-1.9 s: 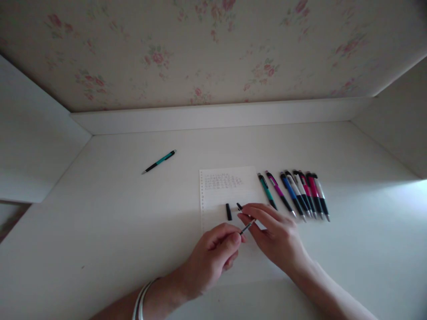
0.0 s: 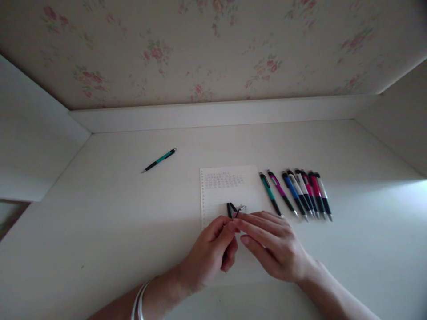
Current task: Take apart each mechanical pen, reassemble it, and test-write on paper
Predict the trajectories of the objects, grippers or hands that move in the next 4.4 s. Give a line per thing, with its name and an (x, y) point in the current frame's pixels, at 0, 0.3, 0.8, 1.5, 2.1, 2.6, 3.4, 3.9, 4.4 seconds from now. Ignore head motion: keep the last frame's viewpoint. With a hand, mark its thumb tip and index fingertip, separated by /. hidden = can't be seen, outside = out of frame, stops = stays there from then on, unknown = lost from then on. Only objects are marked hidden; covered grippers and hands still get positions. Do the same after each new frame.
pink pen barrel: hidden hidden (230, 238) (255, 215) (222, 216) (218, 205) (220, 204) (217, 211) (217, 211)
thin ink refill: (237, 215) (256, 206) (253, 210) (254, 209) (254, 209) (254, 211) (244, 214) (245, 211) (245, 211)
left hand: (235, 221)/(238, 237) (236, 225)/(241, 239) (239, 228)/(245, 223) (230, 225)/(235, 212) (228, 230)/(235, 215) (225, 225)/(228, 208) (225, 225)/(228, 210) (237, 243)/(236, 245) (252, 276)/(247, 277)
right hand: (248, 234)/(235, 223) (266, 211)/(255, 200) (260, 208)/(251, 203) (258, 203)/(259, 210) (259, 208)/(255, 203) (261, 209)/(247, 197) (254, 217)/(237, 193) (279, 205)/(270, 200) (253, 242)/(250, 257)

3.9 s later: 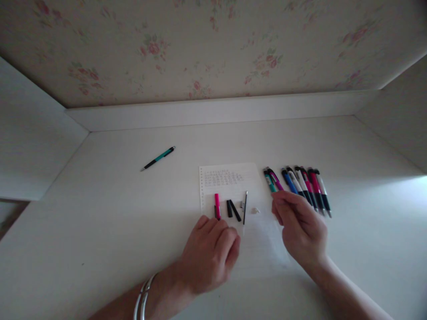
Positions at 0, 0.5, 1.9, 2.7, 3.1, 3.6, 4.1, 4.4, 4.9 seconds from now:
pink pen barrel: (217, 207) (217, 207) (216, 207) (215, 206) (216, 205) (219, 206) (227, 214) (229, 214) (233, 219)
left hand: (237, 239)/(236, 242) (251, 272)/(246, 273) (214, 209)/(211, 218) (214, 214)/(221, 204) (217, 214)/(221, 203) (215, 211)/(221, 205) (221, 218)/(231, 211) (224, 216)/(233, 212) (227, 219)/(237, 216)
right hand: (279, 202)/(270, 197) (253, 239)/(249, 253) (255, 205)/(249, 203) (251, 204)/(246, 204) (270, 197)/(265, 196) (260, 209)/(253, 212) (262, 208)/(258, 213) (261, 204)/(255, 204) (252, 215)/(249, 211)

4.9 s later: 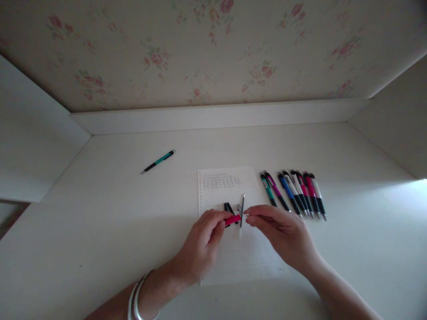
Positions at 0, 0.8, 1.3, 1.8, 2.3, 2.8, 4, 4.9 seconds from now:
pink pen barrel: (230, 221) (231, 224) (229, 223) (215, 211) (218, 224) (226, 231) (223, 236) (216, 217)
thin ink refill: (242, 211) (242, 211) (245, 217) (243, 221) (240, 209) (267, 211) (238, 228) (221, 206)
small white plastic pen part: (245, 218) (241, 233) hidden hidden hidden hidden hidden hidden
left hand: (224, 222)/(234, 219) (225, 223)/(235, 222) (224, 222)/(233, 223) (224, 219)/(228, 218) (229, 223)/(223, 238) (234, 230)/(235, 235) (236, 237)/(237, 229) (216, 213)/(222, 219)
right hand: (249, 217)/(246, 214) (250, 217)/(244, 212) (253, 211)/(245, 211) (253, 217)/(247, 216) (249, 223)/(247, 222) (268, 209)/(262, 214) (240, 237)/(231, 219) (249, 216)/(244, 220)

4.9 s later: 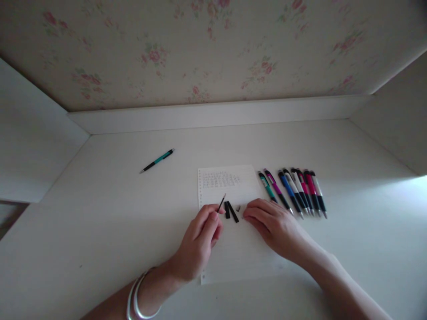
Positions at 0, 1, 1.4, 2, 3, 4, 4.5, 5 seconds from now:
pink pen barrel: (216, 216) hidden hidden hidden hidden hidden (225, 238) (227, 240)
black tapered lower pen barrel: (233, 212) (233, 212) (233, 212) (233, 212) (248, 198) (257, 203) (242, 221) (240, 227)
thin ink refill: (221, 204) (239, 225) (239, 226) (237, 226) (238, 226) (238, 226) hidden hidden
small metal spring: (244, 213) (247, 214) (248, 215) (239, 223) hidden hidden hidden hidden
left hand: (216, 212)/(222, 218) (238, 230)/(234, 252) (237, 231)/(233, 253) (238, 230)/(235, 252) (238, 231)/(232, 255) (237, 230)/(233, 252) (238, 234)/(238, 245) (237, 234)/(240, 255)
right hand: (249, 215)/(244, 219) (254, 210)/(250, 203) (253, 212)/(250, 205) (240, 227)/(233, 212) (251, 203)/(246, 197) (254, 209)/(248, 205) (239, 229)/(234, 226) (245, 231)/(235, 225)

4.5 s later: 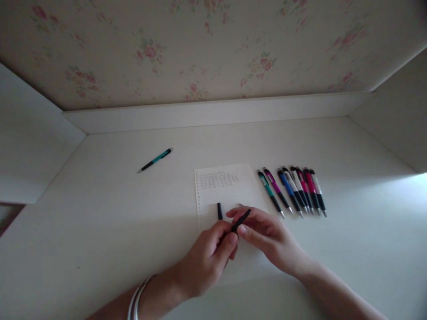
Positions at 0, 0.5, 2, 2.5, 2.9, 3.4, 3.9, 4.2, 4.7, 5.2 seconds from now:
black tapered lower pen barrel: (241, 220) (239, 227) (238, 228) (241, 229) (241, 230) (243, 230) (238, 229) (239, 231) (239, 229) (234, 229)
left hand: (237, 234)/(237, 245) (236, 234)/(239, 255) (240, 237)/(240, 247) (237, 234)/(236, 258) (236, 233)/(236, 258) (240, 239)/(240, 246) (236, 233)/(237, 250) (238, 234)/(239, 247) (238, 234)/(239, 256) (233, 232)/(234, 245)
right hand: (238, 229)/(233, 226) (244, 231)/(234, 225) (239, 228)/(242, 233) (240, 230)/(239, 236) (241, 230)/(234, 230) (239, 236)/(242, 239) (242, 233)/(236, 226) (242, 232)/(236, 228) (238, 235)/(229, 231) (241, 211)/(232, 204)

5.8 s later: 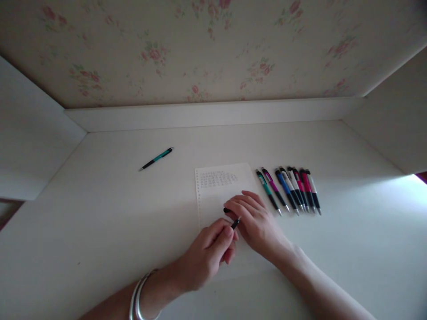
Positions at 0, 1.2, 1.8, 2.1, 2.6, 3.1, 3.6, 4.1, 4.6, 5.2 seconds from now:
black rubber grip sleeve: (228, 211) (253, 211) (235, 220) (234, 220) (235, 221) (235, 220) (237, 221) (236, 224) (238, 227) (239, 231)
silver cone pen tip: (240, 202) (240, 202) (240, 202) (240, 204) (243, 206) (242, 213) (242, 215) (242, 219) (244, 223) (247, 227)
left hand: (233, 225)/(234, 244) (238, 227)/(239, 245) (233, 224)/(237, 227) (231, 222)/(233, 236) (232, 222)/(237, 233) (232, 222)/(237, 234) (233, 223)/(238, 234) (234, 224)/(238, 236) (236, 227)/(240, 238) (242, 235)/(243, 244)
right hand: (231, 214)/(222, 211) (250, 214)/(250, 212) (242, 227)/(234, 199) (242, 206)/(236, 204) (248, 201)/(242, 201) (244, 209)/(239, 212) (245, 213)/(237, 211) (241, 215)/(243, 223) (244, 220)/(237, 223) (243, 228)/(246, 233)

